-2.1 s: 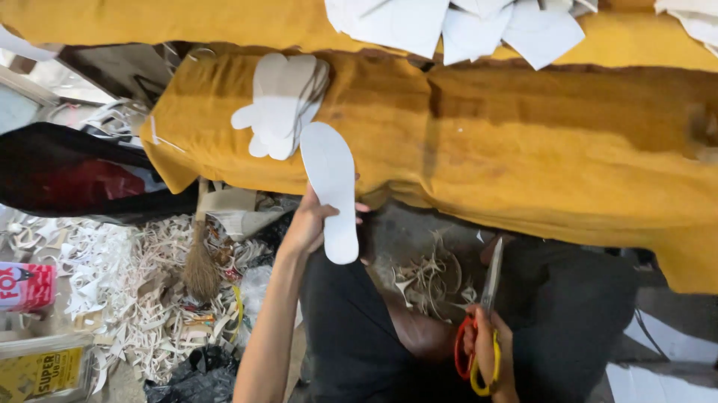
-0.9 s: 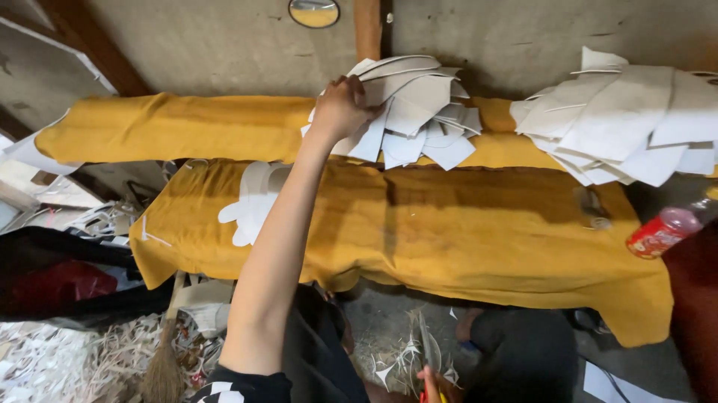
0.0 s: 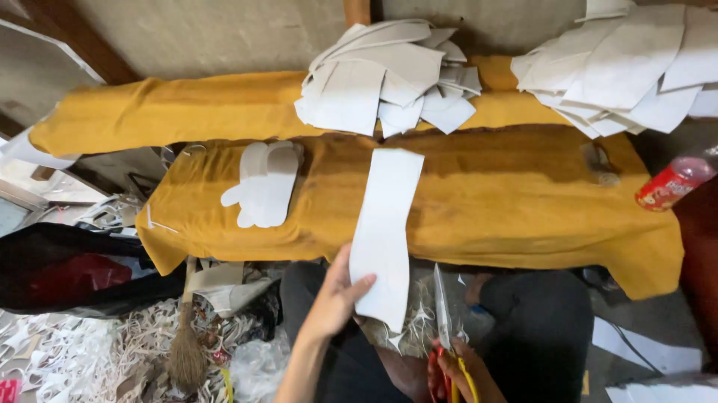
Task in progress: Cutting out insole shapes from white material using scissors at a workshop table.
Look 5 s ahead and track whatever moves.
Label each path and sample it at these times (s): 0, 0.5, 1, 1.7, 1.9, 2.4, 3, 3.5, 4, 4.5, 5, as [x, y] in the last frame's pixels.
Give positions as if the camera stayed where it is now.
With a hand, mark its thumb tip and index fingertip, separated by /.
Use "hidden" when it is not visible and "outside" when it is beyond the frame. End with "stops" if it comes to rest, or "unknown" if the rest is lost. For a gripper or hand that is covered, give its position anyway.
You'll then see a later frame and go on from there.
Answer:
scissors with red and yellow handles: [445, 341] [453, 356] [468, 383] [447, 389] [444, 386] [448, 386] [453, 386] [460, 390] [459, 390] [467, 388] [467, 389]
white sheet with traced insole outline: [384, 235] [417, 337] [404, 357] [409, 362] [408, 360] [412, 359] [414, 357] [406, 354] [405, 358] stops
left hand: [374, 275]/[371, 242] [414, 382]/[416, 344] [405, 336]/[405, 324] [410, 334]/[404, 347] [405, 330]/[402, 342] [408, 328]/[409, 336] [424, 338]/[418, 361] [417, 337]/[418, 358] [421, 343]/[429, 359] [424, 349]/[397, 365] [424, 348]/[401, 364]
right hand: [442, 352]/[432, 345] [430, 357]/[441, 337] [452, 402]/[445, 367] outside/[431, 382] outside/[429, 376] outside/[437, 391] outside/[437, 380] outside/[451, 392] outside/[449, 383] outside/[455, 373] outside/[461, 385]

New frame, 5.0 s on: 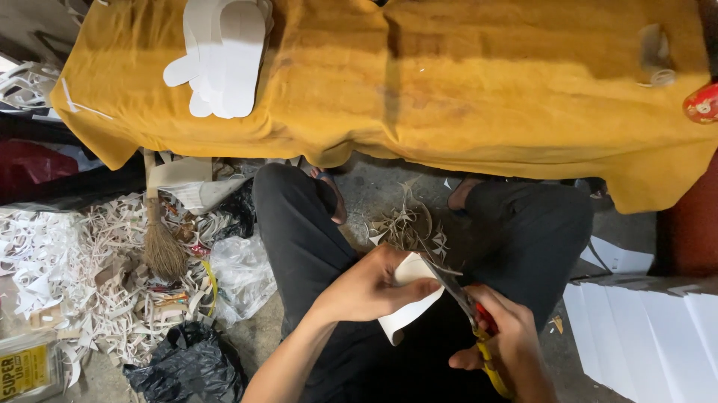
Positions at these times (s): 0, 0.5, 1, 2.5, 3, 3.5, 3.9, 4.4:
scissors with red and yellow handles: [468, 310] [470, 302] [468, 285] [440, 306] [436, 306] [435, 302] [443, 303] [441, 303]
white sheet with traced insole outline: [411, 296] [403, 282] [416, 292] [383, 260] [373, 258] [371, 258] [375, 261] [384, 256]
left hand: [439, 284]/[408, 300] [435, 280]/[409, 286] [449, 287]/[423, 279] [416, 253]/[393, 232] [412, 247]/[399, 239] [411, 246]/[398, 241] [429, 254]/[422, 295] [419, 253]/[411, 268]
right hand: [444, 355]/[459, 303] [441, 350]/[464, 299] [442, 283]/[438, 285] [435, 354]/[414, 288] [428, 351]/[414, 290] [428, 344]/[416, 293] [435, 349]/[422, 300] [429, 346]/[420, 300]

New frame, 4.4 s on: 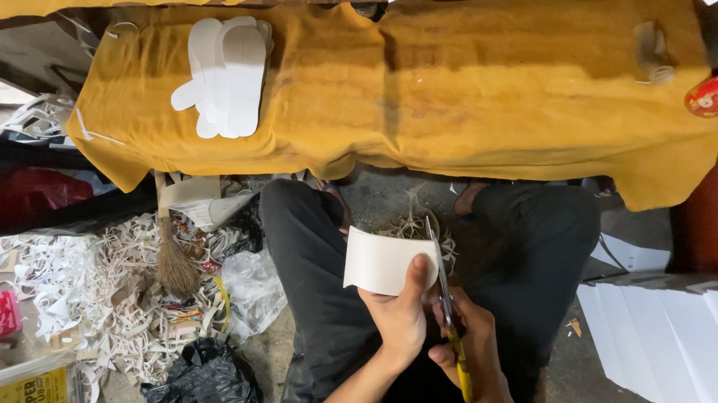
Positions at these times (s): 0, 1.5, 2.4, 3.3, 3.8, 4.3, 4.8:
scissors with red and yellow handles: [448, 308] [462, 313] [459, 317] stops
white sheet with traced insole outline: [388, 263] [380, 246] [348, 208] [376, 212] [377, 214] [381, 218] [365, 211]
left hand: [421, 258]/[415, 273] [437, 275]/[431, 268] [400, 252]/[377, 223] [427, 265]/[405, 231] [428, 266]/[408, 229] [426, 271]/[402, 233] [415, 261]/[388, 230]
right hand: [437, 350]/[427, 305] [450, 355]/[444, 299] [450, 361]/[443, 313] [446, 352]/[443, 318] [456, 357]/[435, 311] [457, 355]/[442, 327] [463, 360]/[432, 312]

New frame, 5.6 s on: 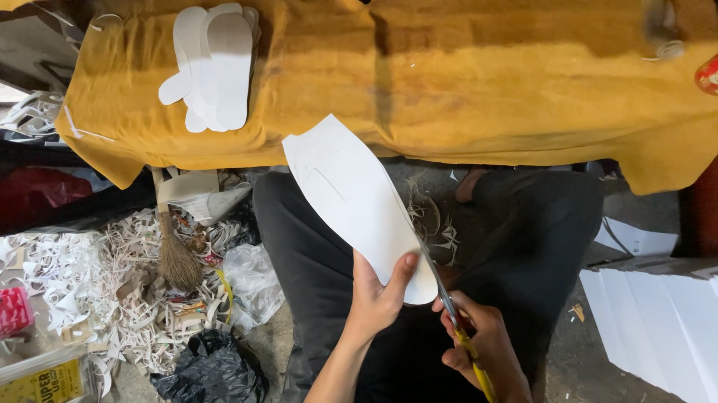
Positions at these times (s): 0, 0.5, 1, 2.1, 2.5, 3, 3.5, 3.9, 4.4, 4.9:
white sheet with traced insole outline: [358, 207] [376, 217] [387, 219] [365, 220] [377, 227] [386, 230] [390, 242] [392, 242] [405, 251] [395, 256]
left hand: [409, 257]/[383, 222] [428, 271]/[406, 235] [424, 273]/[404, 230] [400, 255]/[380, 227] [410, 263]/[389, 232] [407, 258]/[395, 225] [420, 276]/[408, 250] [421, 274]/[408, 254] [432, 284]/[419, 249] [419, 247]/[417, 259]
right hand: [446, 352]/[436, 319] [446, 352]/[427, 303] [449, 352]/[441, 321] [439, 356]/[433, 331] [444, 358]/[433, 324] [428, 350]/[426, 323] [451, 303]/[442, 330] [450, 307]/[441, 329] [455, 298]/[461, 335] [451, 300]/[444, 319]

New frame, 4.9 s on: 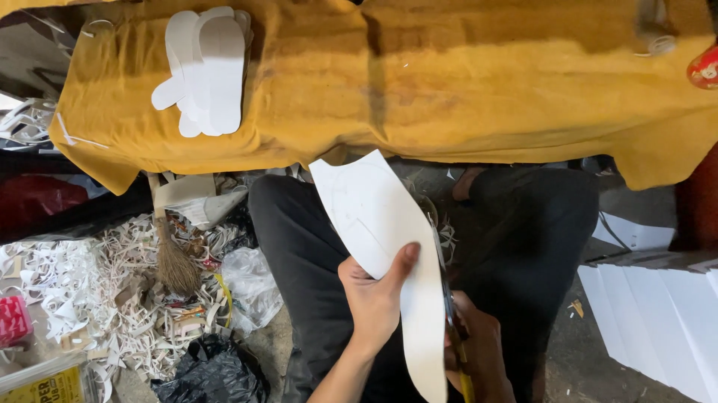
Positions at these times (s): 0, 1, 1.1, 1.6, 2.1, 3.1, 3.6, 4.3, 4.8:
scissors with red and yellow handles: [451, 316] [452, 311] [452, 309] [473, 296] [470, 311] [455, 320] [454, 321] [457, 317] [461, 316]
white sheet with traced insole outline: [389, 257] [386, 260] [387, 257] [382, 251] [409, 289] [386, 285] [392, 290] [390, 291] [393, 299]
left hand: [413, 248]/[412, 261] [408, 258]/[409, 261] [407, 257]/[406, 260] [401, 263]/[403, 256] [425, 310]/[433, 286] [398, 274]/[376, 302] [406, 276]/[373, 306] [407, 276]/[373, 306] [411, 282]/[384, 307]
right hand: [448, 300]/[441, 319] [447, 329]/[435, 321] [449, 304]/[440, 313] [468, 319]/[452, 298] [437, 303]/[431, 272] [448, 355]/[438, 324] [451, 365]/[430, 310] [446, 360]/[439, 321] [446, 352]/[439, 308]

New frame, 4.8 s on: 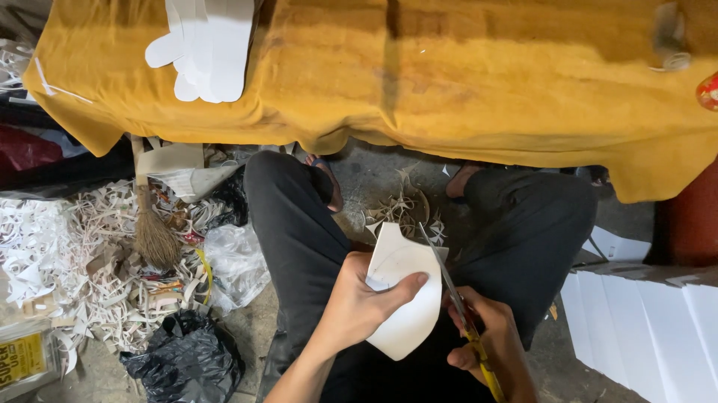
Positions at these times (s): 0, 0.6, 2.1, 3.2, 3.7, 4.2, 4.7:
scissors with red and yellow handles: [463, 313] [461, 314] [469, 310] [446, 295] [444, 301] [445, 304] [453, 304]
white sheet with traced insole outline: [404, 291] [397, 298] [381, 304] [363, 258] [345, 258] [348, 261] [352, 264]
left hand: [423, 275]/[393, 298] [420, 270]/[397, 294] [422, 278]/[375, 291] [397, 289]/[417, 278] [427, 246]/[424, 291] [425, 255]/[422, 302] [435, 262]/[426, 306]
right hand: [449, 349]/[438, 303] [450, 355]/[437, 308] [457, 358]/[449, 303] [434, 331]/[424, 298] [438, 351]/[419, 301] [436, 353]/[432, 317] [444, 355]/[429, 302]

